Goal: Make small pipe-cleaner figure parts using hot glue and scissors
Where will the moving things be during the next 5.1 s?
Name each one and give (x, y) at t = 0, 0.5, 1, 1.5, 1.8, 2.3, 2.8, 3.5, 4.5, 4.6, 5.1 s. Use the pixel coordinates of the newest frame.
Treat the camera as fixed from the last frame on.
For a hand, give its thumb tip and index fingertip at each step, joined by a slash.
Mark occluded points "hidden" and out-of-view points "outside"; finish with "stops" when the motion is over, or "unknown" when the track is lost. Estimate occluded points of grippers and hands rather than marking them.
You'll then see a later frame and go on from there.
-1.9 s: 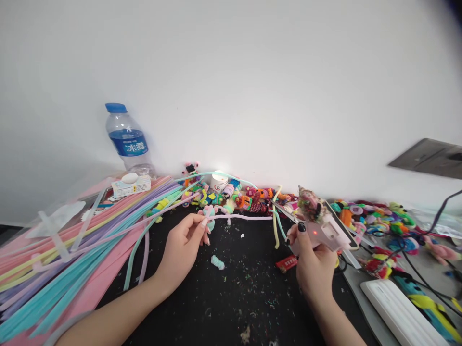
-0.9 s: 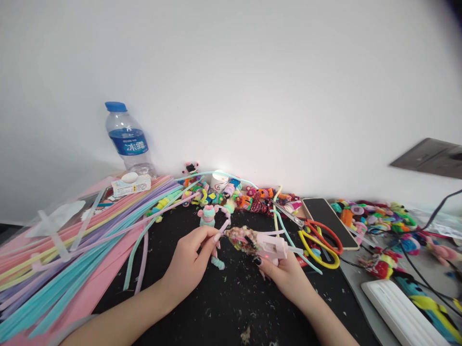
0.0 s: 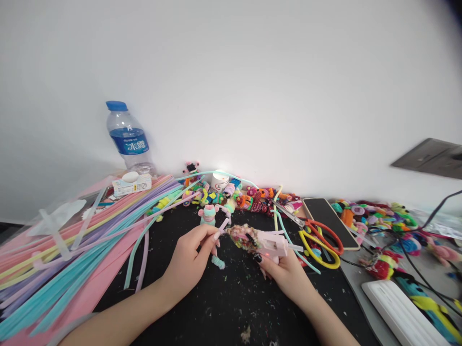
pale pink pipe cleaner: (254, 232) (255, 232) (255, 232) (254, 231) (254, 231) (254, 231) (242, 211) (256, 227) (286, 254) (286, 254) (283, 254)
pink hot glue gun: (261, 242) (262, 241) (262, 240) (262, 240) (262, 240) (262, 239) (253, 255) (251, 242) stops
left hand: (216, 236)/(220, 244) (216, 233)/(219, 242) (214, 234)/(219, 243) (214, 233)/(218, 242) (214, 233)/(218, 242) (214, 231)/(216, 240) (203, 216)/(206, 221) (211, 223)/(214, 232) (233, 263)/(234, 277) (233, 264)/(234, 278) (234, 270)/(234, 283)
right hand: (257, 254)/(249, 240) (256, 252)/(250, 248) (255, 253)/(250, 246) (257, 251)/(252, 248) (257, 251)/(250, 247) (257, 251)/(251, 246) (260, 273)/(250, 253) (263, 252)/(259, 230) (255, 254)/(259, 279) (254, 254)/(259, 280) (251, 256)/(260, 289)

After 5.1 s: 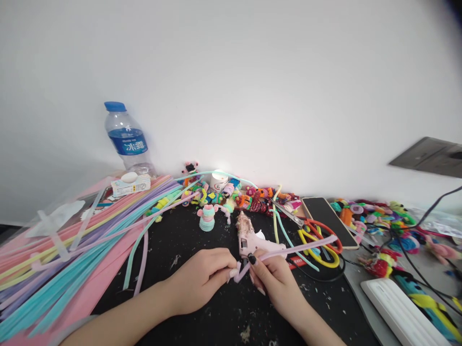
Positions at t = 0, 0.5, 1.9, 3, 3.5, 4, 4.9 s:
pale pink pipe cleaner: (282, 253) (278, 253) (293, 254) (284, 257) (294, 267) (300, 283) (290, 263)
left hand: (233, 269)/(233, 283) (234, 275)/(236, 291) (235, 276)/(237, 273) (234, 273)/(236, 278) (234, 269)/(235, 273) (232, 271)/(235, 275) (230, 268)/(235, 270)
right hand: (250, 256)/(259, 288) (248, 257)/(257, 290) (260, 254)/(262, 281) (248, 264)/(239, 274) (248, 265)/(239, 270) (246, 267)/(237, 263) (245, 262)/(242, 266)

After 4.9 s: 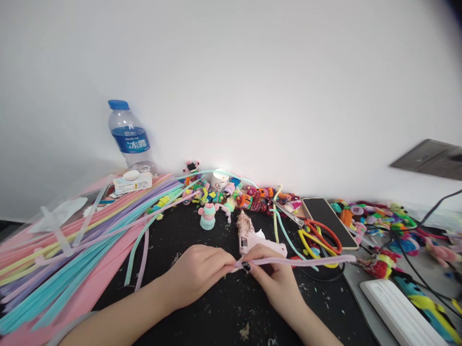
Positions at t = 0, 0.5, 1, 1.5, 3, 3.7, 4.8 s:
pale pink pipe cleaner: (290, 262) (288, 264) (292, 262) (295, 260) (295, 271) (294, 272) (275, 258)
left hand: (231, 267)/(235, 269) (230, 262)/(233, 270) (226, 246)/(216, 267) (226, 242)/(231, 248) (234, 265)/(240, 269) (229, 263)/(235, 268) (239, 277)/(237, 283)

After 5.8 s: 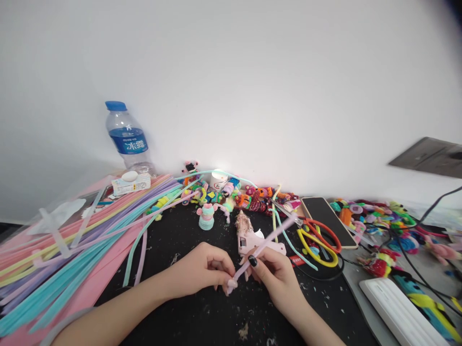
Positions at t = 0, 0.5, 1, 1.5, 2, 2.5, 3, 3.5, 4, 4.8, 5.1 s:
pale pink pipe cleaner: (260, 249) (257, 247) (255, 250) (251, 253) (228, 222) (217, 208) (216, 206) (218, 207) (216, 205) stops
pink hot glue gun: (249, 239) (249, 239) (249, 239) (249, 239) (249, 240) (260, 238) (264, 247) stops
left hand: (236, 285)/(236, 283) (235, 282)/(244, 288) (237, 286)/(240, 298) (238, 292)/(238, 303) (231, 248)/(231, 256) (221, 233)/(225, 239) (220, 233)/(224, 237) (221, 234)/(224, 239) (219, 234)/(223, 238) stops
right hand: (250, 257)/(245, 269) (251, 256)/(247, 270) (248, 259)/(244, 272) (246, 262)/(244, 276) (266, 253)/(256, 228) (262, 248)/(257, 234) (257, 256)/(263, 259) stops

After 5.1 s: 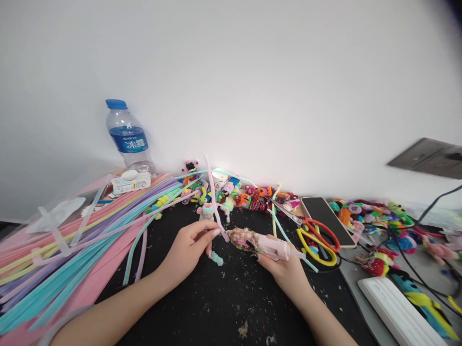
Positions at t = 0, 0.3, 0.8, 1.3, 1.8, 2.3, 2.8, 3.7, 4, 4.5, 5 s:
pale pink pipe cleaner: (214, 202) (213, 202) (210, 199) (203, 196) (206, 197) (252, 243) (276, 257) (279, 274) (278, 276) (271, 278) (267, 281)
pink hot glue gun: (263, 244) (262, 244) (262, 244) (260, 244) (251, 240) (248, 238) stops
left hand: (218, 230)/(222, 234) (217, 229)/(222, 233) (216, 227)/(220, 230) (212, 223)/(216, 226) (215, 227)/(218, 230) (236, 278)/(238, 285) (238, 275)/(236, 282) (235, 254)/(236, 262) (234, 252)/(235, 260) (230, 244)/(232, 251) (232, 242)/(231, 248)
right hand: (255, 253)/(265, 259) (255, 253)/(263, 258) (255, 253)/(261, 256) (255, 253)/(263, 258) (264, 252)/(256, 230) (255, 263)/(250, 251) (249, 261)/(251, 266) (247, 262)/(245, 267) (246, 264)/(241, 266) (249, 263)/(240, 263) (245, 264)/(238, 272)

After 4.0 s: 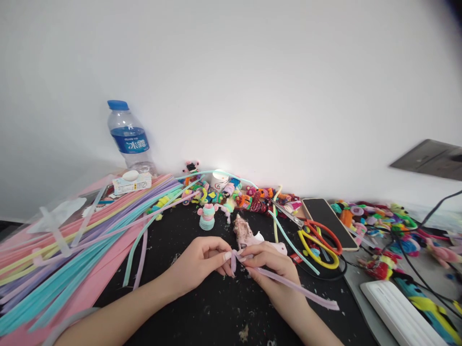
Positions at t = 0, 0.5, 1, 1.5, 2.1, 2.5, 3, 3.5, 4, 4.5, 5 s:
pale pink pipe cleaner: (280, 280) (273, 282) (268, 285) (265, 283) (271, 273) (276, 268) (274, 270) (273, 275) stops
left hand: (235, 254)/(236, 262) (231, 246)/(233, 253) (233, 244)/(232, 250) (231, 243)/(231, 250) (230, 242)/(234, 247) (237, 259)/(240, 260) (236, 255)/(235, 266) (236, 254)/(235, 266) (238, 255)/(235, 266) (237, 256)/(235, 266) (237, 259)/(235, 268)
right hand: (247, 267)/(243, 268) (250, 266)/(241, 266) (246, 266)/(239, 275) (244, 267)/(236, 270) (253, 259)/(245, 261) (257, 256)/(251, 262) (254, 260)/(248, 264) (251, 263)/(248, 273) (250, 266)/(247, 276) (251, 265)/(251, 279) (251, 267)/(252, 280)

